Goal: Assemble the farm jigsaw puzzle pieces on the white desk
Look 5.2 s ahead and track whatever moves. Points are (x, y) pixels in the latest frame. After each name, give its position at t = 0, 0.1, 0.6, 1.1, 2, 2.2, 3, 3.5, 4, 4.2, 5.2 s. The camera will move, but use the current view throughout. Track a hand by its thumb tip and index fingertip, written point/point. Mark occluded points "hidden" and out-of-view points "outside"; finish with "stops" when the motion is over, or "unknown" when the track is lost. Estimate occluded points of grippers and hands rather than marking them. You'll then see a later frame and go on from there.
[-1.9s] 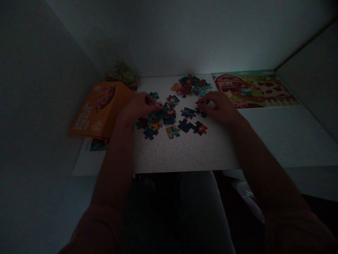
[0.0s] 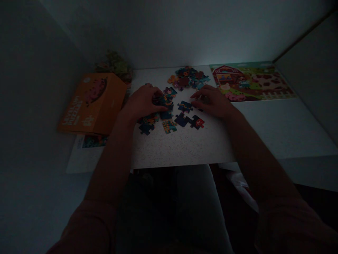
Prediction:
pink puzzle piece: hidden hidden hidden hidden (145, 96) (145, 96) hidden hidden (151, 95) (149, 92) (174, 97)
left hand: (165, 110)/(163, 99) (166, 113)/(165, 99) (160, 100)/(160, 95) (163, 99)/(159, 90) (169, 111)/(175, 102) (169, 114)/(176, 103) (158, 98)/(157, 94) (162, 100)/(158, 94) (156, 97)/(156, 92) (156, 95)/(155, 90) (194, 110)/(196, 94)
right hand: (190, 104)/(189, 100) (190, 104)/(189, 100) (186, 109)/(185, 100) (184, 113)/(182, 104) (187, 109)/(185, 101) (188, 108)/(185, 101) (189, 112)/(190, 104) (190, 110)/(191, 103) (188, 108)/(188, 102) (188, 109)/(188, 102) (190, 99)/(184, 103)

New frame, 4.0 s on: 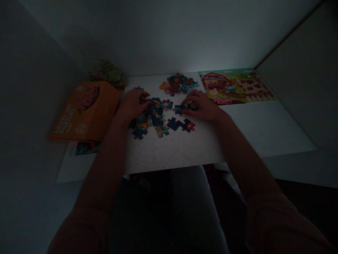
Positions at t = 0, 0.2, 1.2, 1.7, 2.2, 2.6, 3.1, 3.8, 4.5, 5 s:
pink puzzle piece: (144, 101) (142, 99) (167, 103) (180, 106) stops
purple and navy puzzle piece: hidden hidden (141, 108) (141, 108) (141, 108) (140, 107) (135, 94) (151, 98) (147, 106) (147, 106)
left hand: (149, 103)/(149, 98) (149, 101)/(148, 96) (184, 114)/(186, 100) (154, 87)/(155, 79) (154, 89)/(145, 87) (144, 113)/(140, 104) (144, 107)/(141, 98) (148, 96)/(146, 95) (148, 97)/(149, 96) (144, 90)/(143, 88)
right hand: (180, 113)/(180, 107) (180, 113)/(180, 107) (179, 105)/(176, 108) (179, 103)/(185, 103) (179, 102)/(182, 95) (179, 101)/(182, 96) (179, 103)/(185, 97) (179, 104)/(187, 98) (178, 105)/(184, 95) (178, 106)/(183, 97)

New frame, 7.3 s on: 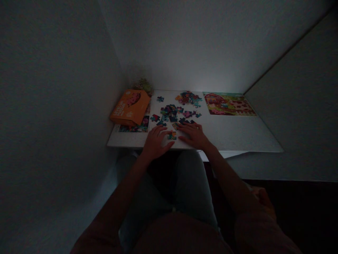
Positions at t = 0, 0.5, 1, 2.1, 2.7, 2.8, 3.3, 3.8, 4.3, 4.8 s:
yellow-green striped puzzle piece: (176, 126) (181, 128) (185, 129) stops
left hand: (173, 141)/(174, 131) (172, 134)/(170, 123) (171, 132)/(168, 123) (170, 119)/(168, 110) (173, 126)/(174, 118) (174, 128)/(175, 121) (175, 124)/(171, 116) (178, 117)/(176, 111) (178, 121)/(175, 113) (172, 111)/(168, 105)
right hand: (179, 138)/(172, 130) (172, 131)/(168, 121) (183, 132)/(179, 124) stops

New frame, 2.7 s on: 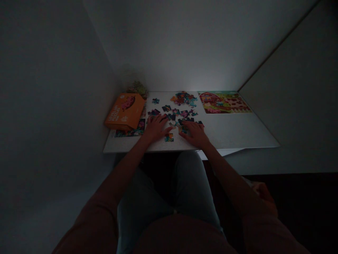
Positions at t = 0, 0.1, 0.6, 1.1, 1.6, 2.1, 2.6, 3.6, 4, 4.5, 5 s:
navy puzzle piece with orange circle: hidden hidden hidden hidden hidden (166, 111) (170, 113) (182, 124) (181, 126) (196, 117) (191, 117)
left hand: (170, 128)/(170, 120) (171, 130)/(172, 122) (171, 126)/(167, 118) (174, 119)/(172, 112) (175, 122)/(171, 114) (168, 112)/(163, 107) (172, 114)/(171, 112) (168, 141)/(166, 134) (167, 140)/(165, 133) (168, 142)/(167, 135) (168, 142)/(167, 136)
right hand: (179, 133)/(178, 123) (179, 133)/(178, 123) (180, 133)/(178, 123) (179, 133)/(177, 123) (178, 133)/(178, 124) (178, 133)/(177, 124) (178, 133)/(178, 123) (184, 126)/(183, 127) (184, 126)/(185, 130) (202, 119)/(194, 121) (198, 118)/(193, 124)

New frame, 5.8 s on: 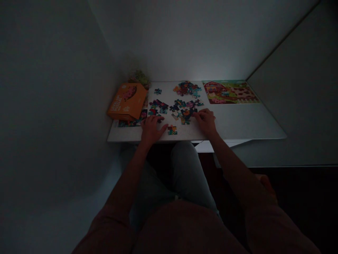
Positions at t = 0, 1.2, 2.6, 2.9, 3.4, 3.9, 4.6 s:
pink puzzle piece: (191, 104) (191, 104) (203, 88) (197, 94) hidden hidden hidden
left hand: (168, 125)/(166, 119) (173, 129)/(169, 115) (174, 128)/(164, 112) (174, 128)/(165, 111) (174, 129)/(167, 113) (173, 128)/(164, 115) (173, 128)/(164, 115)
right hand: (192, 112)/(193, 119) (197, 106)/(197, 102) (198, 93)/(200, 87) (196, 98)/(198, 90) (186, 105)/(184, 99) (177, 103)/(179, 102) (176, 107)/(175, 102)

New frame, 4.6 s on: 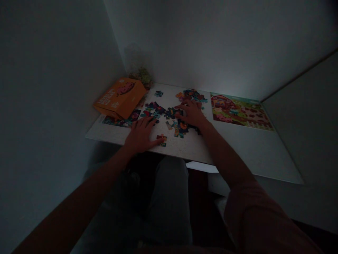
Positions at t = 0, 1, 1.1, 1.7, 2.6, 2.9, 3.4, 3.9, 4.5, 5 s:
teal and pink puzzle piece: hidden hidden (190, 111) (168, 144) stops
dark blue patterned puzzle piece: (201, 116) (201, 116) (201, 116) (201, 116) (201, 116) (201, 116) (201, 116) (201, 116) (201, 118) (186, 144)

